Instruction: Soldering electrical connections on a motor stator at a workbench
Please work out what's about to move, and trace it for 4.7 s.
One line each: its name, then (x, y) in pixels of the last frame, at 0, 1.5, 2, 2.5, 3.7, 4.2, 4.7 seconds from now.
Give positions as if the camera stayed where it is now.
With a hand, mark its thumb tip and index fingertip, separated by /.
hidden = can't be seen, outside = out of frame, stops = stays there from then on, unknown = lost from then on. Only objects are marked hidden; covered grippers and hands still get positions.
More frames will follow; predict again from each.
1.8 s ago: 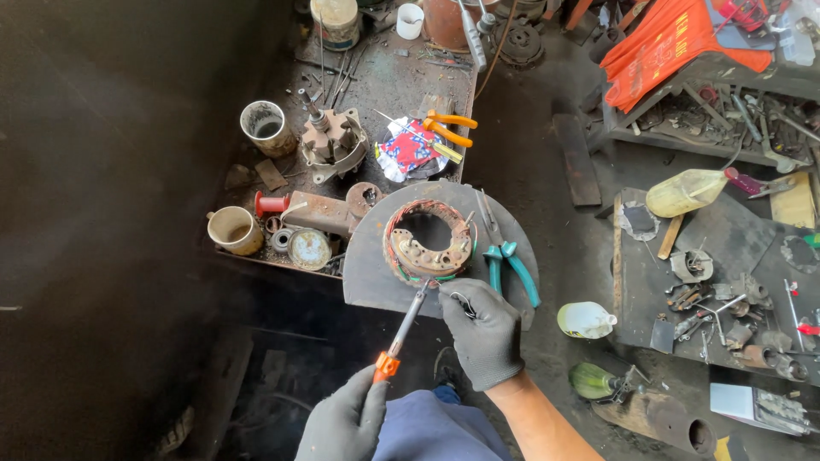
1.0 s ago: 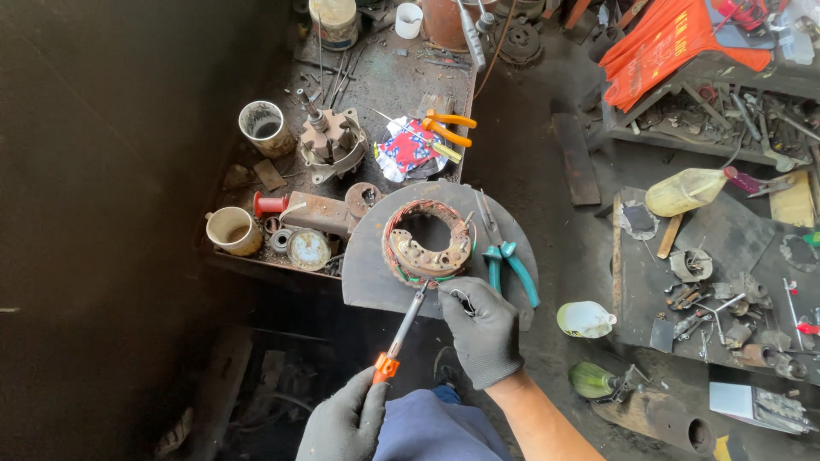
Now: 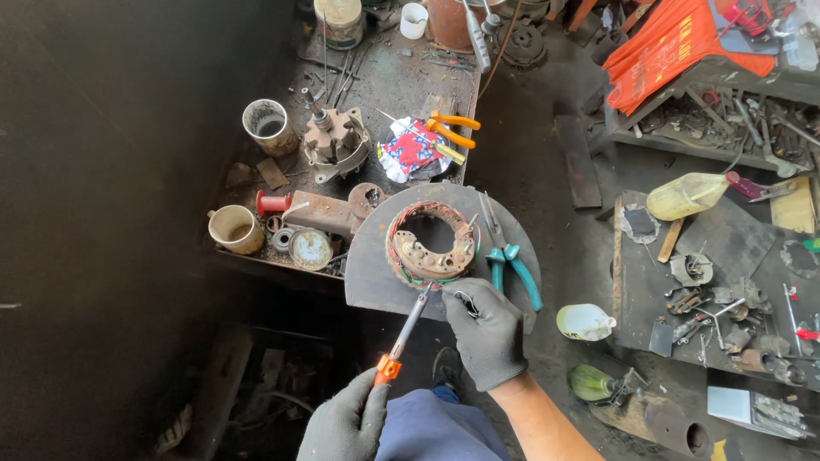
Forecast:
coiled solder wire: (466, 302) (466, 303) (469, 317) (477, 318) (456, 311) (449, 302) (445, 295)
right hand: (450, 291)/(445, 293) (449, 294)/(441, 294) (488, 315)/(469, 318) (474, 324)/(466, 312) (464, 323)/(456, 316) (460, 310)/(450, 304) (456, 303)/(447, 299)

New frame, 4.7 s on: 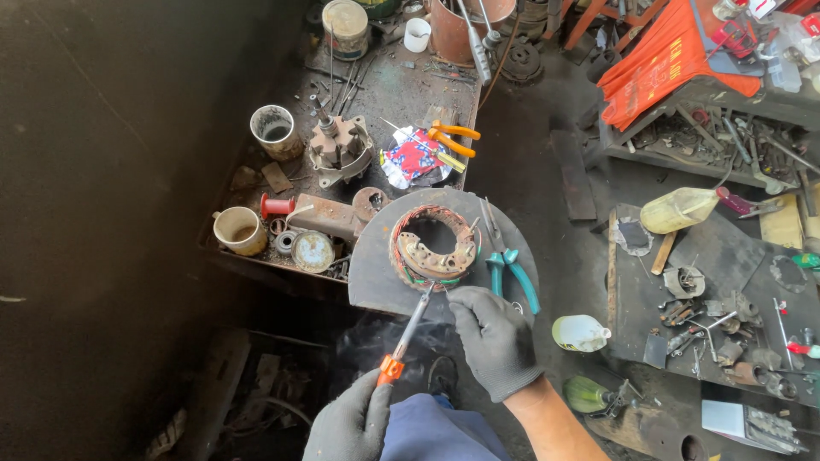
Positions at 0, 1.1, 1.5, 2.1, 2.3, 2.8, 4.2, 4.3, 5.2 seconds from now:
right hand: (459, 303)/(450, 299) (464, 294)/(454, 290) (463, 285)/(457, 284) stops

